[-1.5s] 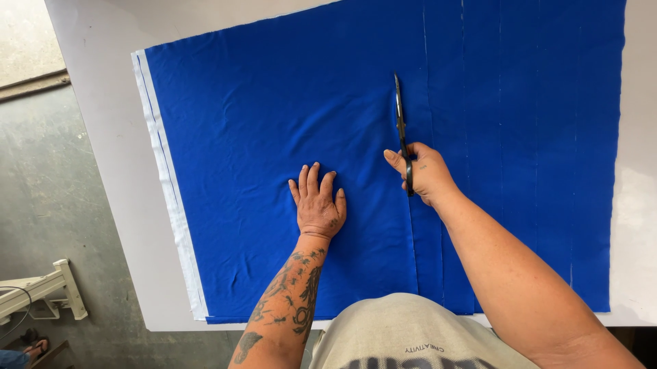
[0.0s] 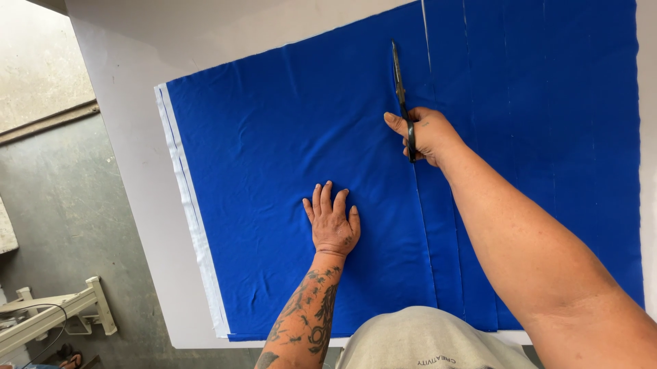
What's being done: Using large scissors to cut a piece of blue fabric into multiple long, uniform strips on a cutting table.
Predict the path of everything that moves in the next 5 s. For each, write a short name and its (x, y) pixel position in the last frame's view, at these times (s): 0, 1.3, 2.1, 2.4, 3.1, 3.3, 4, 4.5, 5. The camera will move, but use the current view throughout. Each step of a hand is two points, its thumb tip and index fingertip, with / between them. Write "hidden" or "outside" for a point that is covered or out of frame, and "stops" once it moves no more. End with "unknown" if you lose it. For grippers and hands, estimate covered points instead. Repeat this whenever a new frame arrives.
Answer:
large black-handled scissors: (401, 98) (401, 54) (457, 320) (454, 350) outside outside (418, 361) stops
left hand: (352, 207)/(346, 190) (352, 207)/(346, 191) (365, 241)/(356, 214) (380, 337)/(378, 314) (381, 346)/(380, 319) (386, 347)/(384, 319) (403, 346)/(406, 315) stops
right hand: (384, 109)/(399, 124) (379, 74)/(398, 85) (443, 358)/(458, 334) outside/(454, 367) outside outside outside outside/(417, 368) outside

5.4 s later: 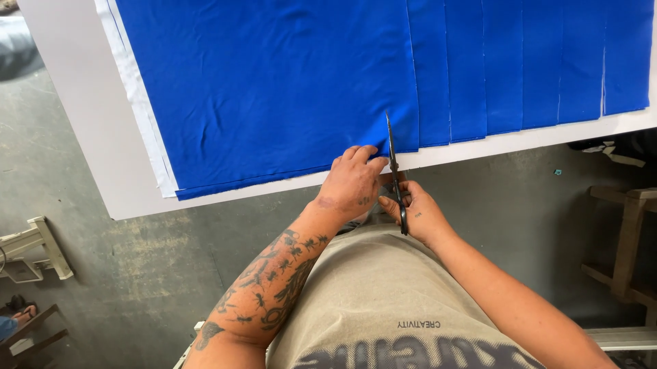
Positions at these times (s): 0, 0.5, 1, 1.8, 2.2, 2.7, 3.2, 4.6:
large black-handled scissors: (395, 170) (395, 158) (393, 157) (388, 132) (389, 129) (387, 112) (382, 85) (376, 34)
left hand: (375, 179)/(383, 162) (366, 188)/(370, 189) (366, 188)/(372, 188) (367, 189)/(370, 194) (367, 189)/(371, 194) (367, 189)/(370, 194) (361, 169)/(370, 176) (293, 25)/(280, 2)
right hand: (378, 198)/(393, 192) (374, 186)/(390, 182) (373, 185)/(391, 181) (369, 159)/(385, 161) (371, 156)/(386, 159) (369, 140)/(385, 143) (361, 110)/(379, 118) (355, 60)/(374, 71)

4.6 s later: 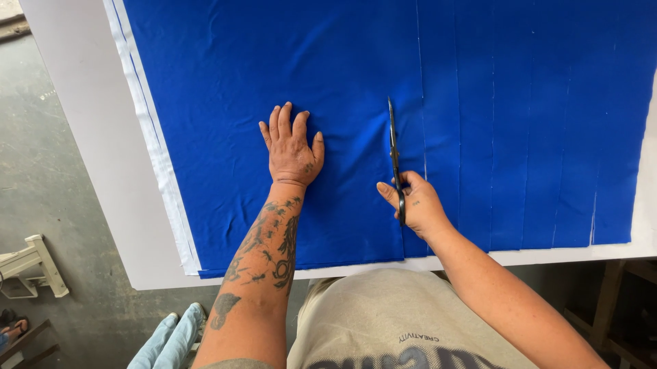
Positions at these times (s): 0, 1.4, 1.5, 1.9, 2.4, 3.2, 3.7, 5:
large black-handled scissors: (395, 158) (390, 105) (390, 105) (385, 73) (383, 50) (378, 20) outside outside
right hand: (376, 183)/(391, 184) (370, 131)/(387, 138) (371, 129)/(386, 137) (362, 96)/(383, 109) (360, 68)/(380, 89) (355, 35)/(374, 58) (352, 3)/(371, 34) outside

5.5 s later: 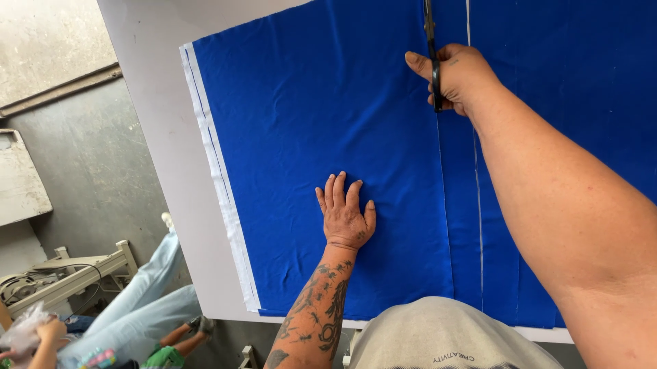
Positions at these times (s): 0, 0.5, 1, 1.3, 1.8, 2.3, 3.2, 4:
large black-handled scissors: (430, 33) (435, 8) (449, 272) (473, 349) outside (444, 362) (432, 348) (431, 333)
left hand: (371, 201)/(360, 182) (371, 202)/(360, 182) (376, 197)/(362, 175) (381, 210)/(369, 182) (402, 331)/(401, 307) (417, 331)/(417, 303) (417, 335)/(423, 306) (413, 334)/(423, 312)
right hand: (404, 53)/(426, 65) (405, 39)/(424, 44) (432, 313)/(451, 286) outside/(475, 363) outside outside outside/(429, 358) (414, 364)/(431, 347)

